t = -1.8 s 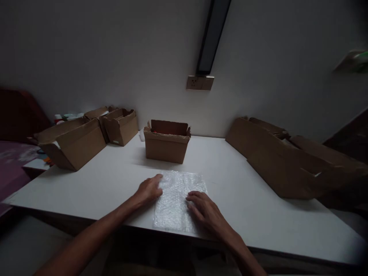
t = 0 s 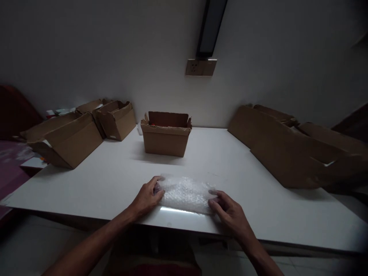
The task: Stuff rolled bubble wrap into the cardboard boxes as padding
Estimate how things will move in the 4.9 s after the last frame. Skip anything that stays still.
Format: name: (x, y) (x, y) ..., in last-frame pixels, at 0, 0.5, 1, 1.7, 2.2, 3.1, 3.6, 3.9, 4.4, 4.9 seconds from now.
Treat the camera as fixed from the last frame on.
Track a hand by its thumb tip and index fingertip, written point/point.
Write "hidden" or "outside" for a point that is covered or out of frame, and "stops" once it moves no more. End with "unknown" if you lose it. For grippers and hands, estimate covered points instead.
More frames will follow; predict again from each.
cardboard box with red packets: (166, 135) (166, 135) (166, 135) (166, 135) (166, 135) (166, 135) (166, 135) (166, 135) (170, 134) (170, 157)
wide bubble wrap sheet: (185, 195) (185, 191) (186, 196) (167, 192) (168, 184) (169, 184) (168, 189) (170, 193) (178, 177) (173, 167)
left hand: (163, 190)/(165, 179) (161, 195)/(166, 180) (157, 194)/(167, 189) (156, 193)/(158, 193) (146, 199)/(148, 177) (157, 199)/(162, 179) (159, 185)/(159, 172) (161, 194)/(163, 173) (159, 133)/(164, 124) (150, 161)/(156, 163)
right hand: (210, 199)/(208, 193) (212, 205)/(207, 192) (215, 188)/(210, 184) (178, 193)/(170, 186) (172, 197)/(165, 192) (175, 194)/(166, 190) (173, 187)/(173, 180) (175, 193)/(171, 178) (183, 174)/(188, 179) unknown

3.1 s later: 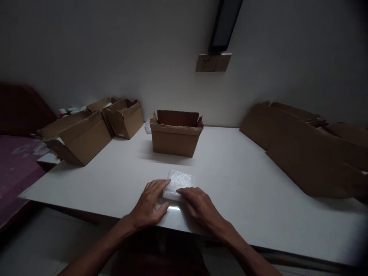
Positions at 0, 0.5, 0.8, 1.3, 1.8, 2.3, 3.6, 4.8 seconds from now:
cardboard box with red packets: (176, 135) (176, 135) (176, 135) (179, 135) (181, 159) (175, 181) (168, 183) (170, 173)
wide bubble wrap sheet: (178, 186) (176, 192) (179, 196) (187, 179) (183, 170) (175, 153) (165, 174) (163, 165)
left hand: (165, 202)/(170, 182) (167, 187)/(167, 174) (169, 196)/(171, 175) (168, 133)/(173, 124) (160, 163)/(166, 165) (150, 193)/(162, 191) (134, 179)/(128, 162) (148, 178)/(144, 165)
right hand: (184, 198)/(174, 193) (182, 190)/(182, 182) (184, 196)/(180, 180) (192, 176)/(197, 182) unknown

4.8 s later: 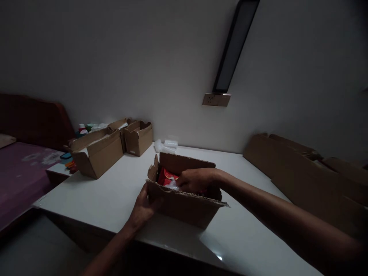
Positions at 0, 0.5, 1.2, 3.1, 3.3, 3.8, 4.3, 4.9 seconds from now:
cardboard box with red packets: (184, 193) (184, 194) (154, 177) (119, 158) stops
cardboard box with white packets: (325, 195) (325, 195) (325, 195) (303, 187) (257, 183) (205, 180) (198, 160) (197, 158)
wide bubble wrap sheet: (174, 185) (122, 148) stops
left hand: (162, 196)/(157, 183) (159, 196)/(153, 180) (140, 189)/(129, 177) (174, 193)/(172, 180) (172, 194)/(167, 176) (173, 203)/(168, 181) (169, 175)/(170, 164) (160, 145)/(158, 145)
right hand: (183, 190)/(184, 196) (218, 213)/(216, 198) (174, 180)/(171, 172) (280, 169)/(281, 175) (252, 175)/(251, 179) (229, 203)/(228, 191) (209, 183)/(211, 180) (210, 184)/(212, 182)

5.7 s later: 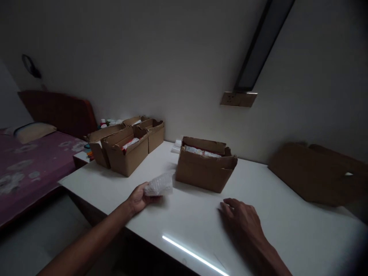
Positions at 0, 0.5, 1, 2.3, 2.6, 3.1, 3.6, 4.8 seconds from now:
long bubble wrap strip: (159, 186) (191, 214) (210, 200) (190, 198) (188, 196) (189, 208) (188, 222) (190, 230)
left hand: (154, 183)/(158, 183) (180, 194)/(181, 191) (176, 223)/(179, 220) (181, 193)/(183, 195) (177, 211)/(176, 191) (174, 220)/(180, 213) (176, 227)/(183, 222) (176, 227)/(187, 208)
right hand: (221, 202)/(219, 200) (208, 197)/(205, 203) (242, 171)/(240, 177) (215, 220)/(211, 213) (190, 225)/(186, 218) (199, 238)/(193, 226) (200, 241)/(192, 234) (191, 234)/(188, 216)

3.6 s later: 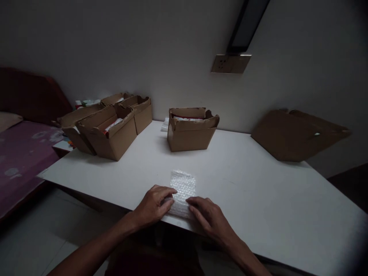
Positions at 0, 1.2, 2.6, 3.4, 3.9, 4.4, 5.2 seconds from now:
cardboard box with white packets: (191, 130) (191, 130) (191, 178) (189, 173) (198, 162) (166, 152) (154, 121)
long bubble wrap strip: (182, 193) (184, 199) (197, 161) (154, 110) stops
left hand: (171, 199)/(177, 194) (172, 199)/(180, 181) (163, 189)/(176, 191) (148, 178)/(145, 160) (175, 175)/(164, 155) (149, 173)/(139, 157) (161, 148)/(153, 138)
right hand: (193, 207)/(186, 202) (185, 202)/(182, 188) (204, 158)/(204, 156) (239, 153)/(238, 152) (217, 181)/(217, 174) (185, 159)/(185, 152) (166, 139)/(164, 131)

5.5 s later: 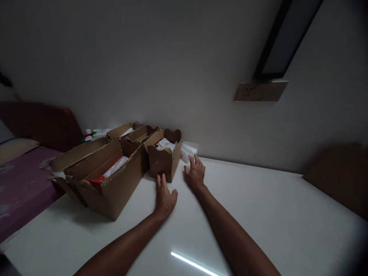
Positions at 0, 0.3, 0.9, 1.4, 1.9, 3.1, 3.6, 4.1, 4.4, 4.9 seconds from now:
cardboard box with white carton: (340, 178) (340, 178) (340, 178) (340, 178) outside (299, 261) (280, 250) stops
small bubble wrap roll: (186, 157) (185, 153) (182, 156) (191, 167) (194, 172) (194, 172) (188, 184) (180, 199) outside outside
small bubble wrap roll: (190, 150) (188, 147) (188, 153) (198, 160) (195, 164) stops
left hand: (174, 191)/(164, 174) (174, 190)/(164, 174) (173, 186)/(164, 170) (167, 184)/(164, 174) (205, 221)/(203, 203) unknown
right hand: (186, 166)/(188, 156) (187, 156)/(186, 151) (182, 160)/(181, 156) (202, 175)/(200, 165) outside outside unknown

